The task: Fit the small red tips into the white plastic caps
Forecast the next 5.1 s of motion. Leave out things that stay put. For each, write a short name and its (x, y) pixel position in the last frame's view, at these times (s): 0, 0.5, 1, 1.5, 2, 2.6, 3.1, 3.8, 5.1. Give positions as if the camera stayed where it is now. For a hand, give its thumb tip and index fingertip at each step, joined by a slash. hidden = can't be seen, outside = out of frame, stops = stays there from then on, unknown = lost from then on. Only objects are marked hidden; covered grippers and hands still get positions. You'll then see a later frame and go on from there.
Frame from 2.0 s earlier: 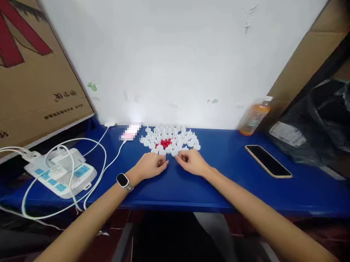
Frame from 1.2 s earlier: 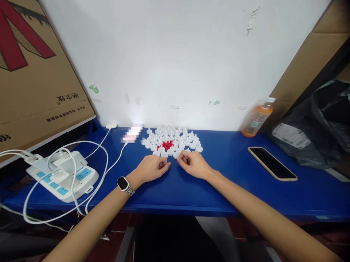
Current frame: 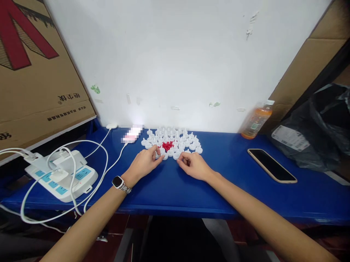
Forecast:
white plastic cap: (165, 156) (165, 156) (164, 156) (162, 155) (161, 149) (167, 150) (168, 156) (167, 157) (175, 158)
small red tip: hidden hidden hidden hidden (172, 143) (171, 144) (171, 148) (170, 150) (179, 155)
left hand: (164, 156)/(159, 156) (164, 153)/(163, 153) (165, 154)/(164, 156) (165, 155)/(164, 157) (166, 150)/(165, 152) (172, 150)/(172, 158) (173, 161)/(173, 159) (174, 160)/(174, 158) (163, 147)/(164, 148)
right hand: (179, 162)/(181, 166) (178, 161)/(180, 166) (177, 144)/(178, 147) (169, 142)/(170, 143) (175, 142)/(173, 139) (173, 145)/(173, 146) (171, 146)/(174, 150) (171, 145)/(175, 154) (177, 143)/(176, 144)

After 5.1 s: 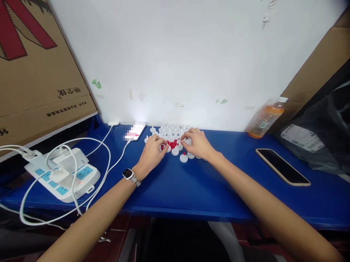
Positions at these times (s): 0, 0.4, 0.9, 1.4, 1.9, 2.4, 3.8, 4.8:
left hand: (168, 145)/(168, 147) (168, 148)/(169, 149) (170, 146)/(171, 146) (176, 149)/(171, 150) (177, 152)/(174, 142) (175, 150)/(171, 138) (170, 149)/(168, 148) (167, 154)/(167, 150)
right hand: (182, 141)/(181, 142) (178, 143)/(180, 143) (178, 138)/(175, 138) (174, 141)/(175, 142) (172, 142)/(175, 147) (174, 140)/(172, 148) (174, 146)/(175, 149) (171, 148)/(173, 150)

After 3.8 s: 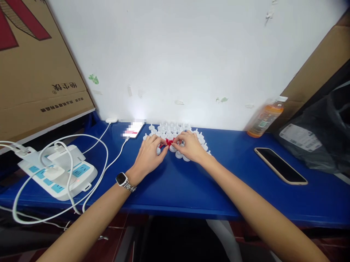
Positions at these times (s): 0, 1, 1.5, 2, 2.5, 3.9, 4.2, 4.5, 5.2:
white plastic cap: (159, 149) (163, 149) (167, 145) (167, 146) (169, 155) hidden hidden hidden hidden
white plastic cap: hidden hidden hidden hidden (156, 147) (160, 148) (161, 152) (164, 154) (165, 151)
left hand: (168, 146)/(167, 146) (166, 152)/(166, 148) (172, 150)/(169, 137) (173, 148)/(170, 132) (159, 144)/(156, 140) (161, 142)/(168, 146) (168, 156)/(169, 148) (167, 160)/(169, 150) (173, 151)/(169, 143)
right hand: (173, 144)/(174, 147) (170, 146)/(171, 148) (171, 138)/(172, 140) (172, 134)/(175, 144) (171, 150)/(171, 152) (173, 139)/(172, 141) (171, 140)/(171, 142) (166, 145)/(171, 146) (165, 145)/(171, 148)

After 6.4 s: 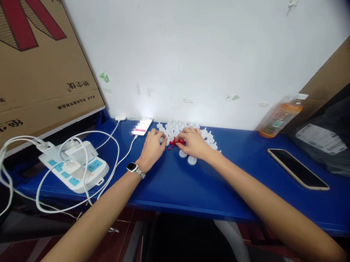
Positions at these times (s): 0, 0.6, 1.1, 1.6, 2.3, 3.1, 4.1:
white plastic cap: (164, 140) (158, 140) (168, 142) (171, 149) (171, 152) (175, 154) (175, 154)
small red tip: hidden hidden (176, 137) (175, 140) (173, 147) (176, 149) (176, 149)
left hand: (166, 138)/(166, 139) (158, 136)/(159, 138) (175, 141)/(172, 140) (178, 150)/(176, 135) (180, 153)/(179, 136) (166, 140)/(167, 140) (172, 143)/(172, 138)
right hand: (178, 143)/(176, 143) (164, 154)/(165, 155) (181, 140)/(178, 137) (173, 142)/(176, 144) (171, 147)/(178, 151) (176, 144)/(177, 145) (175, 133)/(175, 135)

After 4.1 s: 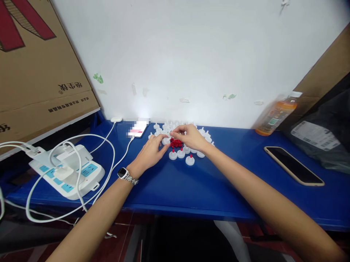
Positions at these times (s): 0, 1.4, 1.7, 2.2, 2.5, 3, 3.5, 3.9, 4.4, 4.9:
white plastic cap: (166, 141) (168, 146) (170, 146) (172, 145) (172, 132) (162, 138) hidden hidden hidden hidden
left hand: (169, 145)/(169, 139) (172, 147)/(169, 151) (173, 149)/(171, 149) (176, 147)/(175, 146) (161, 138)/(161, 137) (155, 140)/(156, 142) (163, 144)/(163, 146) (172, 145)/(171, 144) (169, 145)/(168, 140) (169, 147)/(168, 142)
right hand: (172, 134)/(172, 137) (171, 142)/(172, 141) (172, 141)/(176, 142) (170, 136)/(177, 140) (173, 128)/(178, 130) (163, 135)/(162, 136) (180, 134)/(178, 135) (184, 138)/(184, 140) (176, 145)/(177, 146) (176, 146)/(178, 148)

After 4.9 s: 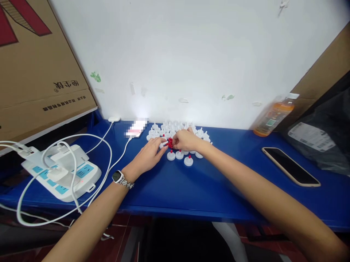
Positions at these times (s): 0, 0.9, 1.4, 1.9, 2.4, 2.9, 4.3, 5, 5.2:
white plastic cap: (163, 144) (164, 142) (165, 143) (162, 143) (162, 147) (167, 154) hidden hidden hidden
white plastic cap: hidden hidden hidden hidden hidden hidden (165, 146) (172, 147) (173, 148)
small red tip: hidden (170, 138) (169, 140) (165, 139) (162, 143) hidden hidden hidden hidden
left hand: (167, 147)/(167, 143) (170, 145)/(169, 140) (170, 144)/(170, 137) (166, 145)/(166, 142) (165, 147)/(163, 140) (170, 151)/(170, 154) (168, 147)/(168, 149) (174, 149)/(175, 150) (176, 151)/(176, 152)
right hand: (175, 147)/(176, 149) (170, 138)/(172, 136) (169, 137)/(175, 141) (171, 135)/(172, 137) (186, 147)/(184, 148) (180, 157)/(182, 150) (183, 135)/(184, 137) (181, 146)/(183, 147) (180, 146)/(181, 147)

